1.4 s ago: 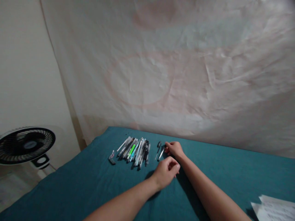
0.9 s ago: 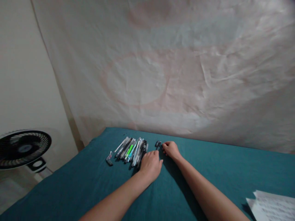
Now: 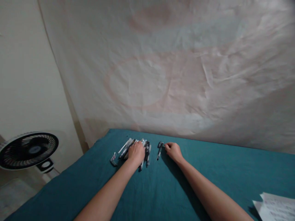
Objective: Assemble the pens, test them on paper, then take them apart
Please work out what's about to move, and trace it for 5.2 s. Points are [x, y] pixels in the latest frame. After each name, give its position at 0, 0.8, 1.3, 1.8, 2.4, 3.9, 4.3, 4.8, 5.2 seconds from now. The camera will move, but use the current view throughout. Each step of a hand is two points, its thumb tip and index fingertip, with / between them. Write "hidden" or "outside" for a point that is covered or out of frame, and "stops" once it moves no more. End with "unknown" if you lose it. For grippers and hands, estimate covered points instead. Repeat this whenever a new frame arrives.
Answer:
frosted translucent pen: hidden [161, 166] [160, 168] [156, 169] [161, 173] [164, 171] [164, 167] [166, 158] [173, 152]
translucent pen cap: hidden [163, 148] [162, 150] [161, 151] [168, 143] [165, 144] stops
left hand: [144, 147]/[141, 146] [165, 150]/[166, 154] [163, 151]/[166, 154] [162, 151]/[164, 155] [164, 153]/[168, 156] [167, 156]/[169, 155] [164, 153]/[167, 154] [166, 154]/[169, 156] [172, 160]/[170, 162]
right hand: [165, 145]/[164, 149] [165, 142]/[161, 147] [163, 145]/[163, 152] [161, 147]/[163, 155] [169, 140]/[166, 143] [166, 146]/[166, 140] [166, 146]/[166, 152] [170, 142]/[171, 146] [178, 140]/[177, 142]

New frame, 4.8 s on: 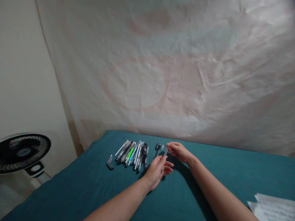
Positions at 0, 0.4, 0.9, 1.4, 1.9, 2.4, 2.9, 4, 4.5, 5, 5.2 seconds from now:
frosted translucent pen: [164, 161] [171, 154] [172, 155] stops
left hand: [165, 157]/[168, 159] [170, 162]/[168, 165] [172, 165]/[170, 169] [170, 162]/[173, 169] [173, 165]/[170, 166] [168, 159]/[171, 165] [168, 162]/[171, 168] [174, 166]/[170, 167] [174, 166]/[172, 169] [171, 161]/[173, 167] [173, 165]/[172, 169]
right hand: [169, 145]/[169, 148] [175, 142]/[175, 144] [176, 142]/[176, 145] [177, 142]/[175, 142] stops

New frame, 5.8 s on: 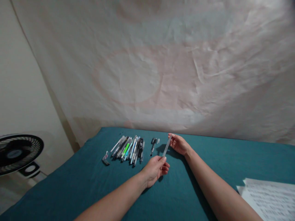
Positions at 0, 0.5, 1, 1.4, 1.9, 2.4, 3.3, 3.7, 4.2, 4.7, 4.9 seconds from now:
frosted translucent pen: [167, 147] [168, 147] [167, 147] [168, 147] [171, 146] [182, 137] [161, 149] [157, 151] stops
thin pen refill: hidden hidden hidden hidden [167, 157] [171, 151] [158, 146] [157, 146] [163, 150] [161, 152] [160, 154]
left hand: [167, 157]/[166, 162] [165, 155]/[170, 162] [165, 156]/[166, 162] [165, 156]/[168, 159] [167, 161]/[167, 164] [166, 160]/[167, 166] [158, 153]/[160, 159] [158, 154]/[160, 158] [162, 154]/[164, 157] [155, 150]/[154, 145] [153, 150]/[154, 144]
right hand: [173, 136]/[170, 134] [172, 136]/[170, 134] [172, 136]/[170, 134] [172, 136]/[170, 134] [175, 134]/[173, 132] [187, 130]/[185, 134] [163, 140]/[163, 139] [162, 137]/[159, 139] [163, 142]/[165, 144] [161, 142]/[162, 144] [155, 149]/[153, 147]

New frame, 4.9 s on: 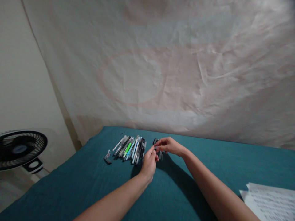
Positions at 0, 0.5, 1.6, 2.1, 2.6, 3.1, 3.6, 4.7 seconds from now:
gray pen with black grip: hidden hidden hidden hidden [149, 148] [153, 163] [151, 161] [159, 170]
black pen cap: hidden hidden hidden hidden hidden [157, 147] [158, 146] [169, 143]
left hand: [156, 150]/[156, 145] [154, 149]/[153, 144] [143, 149]/[137, 147] [142, 150]/[137, 150] [153, 147]/[151, 150] [158, 146]/[161, 150] [158, 148]/[159, 153] [166, 162]/[168, 158]
right hand: [158, 149]/[156, 147] [157, 147]/[155, 146] [164, 142]/[163, 143] [164, 142]/[163, 143] [164, 137]/[161, 139] [159, 141]/[159, 146] [159, 143]/[162, 149] [171, 139]/[169, 141]

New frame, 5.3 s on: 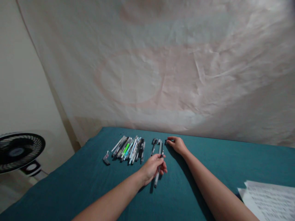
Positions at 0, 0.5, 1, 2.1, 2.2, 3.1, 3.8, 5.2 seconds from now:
gray pen with black grip: [159, 169] [160, 170] [157, 162] [159, 161] stops
left hand: [164, 159]/[165, 157] [164, 156]/[164, 158] [157, 149]/[158, 149] [160, 152]/[163, 155] [160, 152]/[163, 155] [161, 153]/[165, 155] stops
right hand: [168, 141]/[167, 139] [167, 143]/[167, 139] [158, 143]/[158, 147] [161, 143]/[162, 145] [162, 143]/[161, 144] [162, 143]/[161, 145] [165, 135]/[163, 135] [164, 145]/[162, 146]

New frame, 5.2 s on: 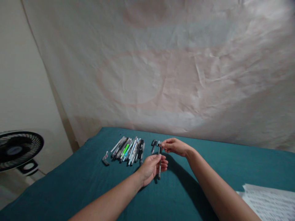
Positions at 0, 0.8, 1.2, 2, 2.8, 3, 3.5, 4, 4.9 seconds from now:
gray pen with black grip: [160, 164] [162, 167] [161, 164] [166, 153] [171, 153] [170, 154] [170, 154] [169, 154] hidden
pen refill with tip: [161, 146] [172, 152] [169, 153] [169, 158] [169, 158] [169, 158] [169, 158] hidden hidden
clear gray pen: hidden hidden hidden hidden hidden hidden [144, 148] [146, 145] [171, 157]
left hand: [160, 155]/[165, 158] [164, 157]/[168, 163] [161, 155]/[165, 161] [161, 154]/[162, 158] [147, 153]/[142, 152] [147, 154]/[141, 153] [146, 154]/[140, 156] [147, 150]/[143, 153] [173, 155]/[170, 162]
right hand: [164, 146]/[162, 148] [171, 138]/[173, 142] [169, 142]/[170, 146] [171, 139]/[171, 142] [169, 143]/[172, 148] [170, 142]/[172, 148] [171, 145]/[171, 151] [169, 148]/[171, 152] [167, 137]/[170, 142]

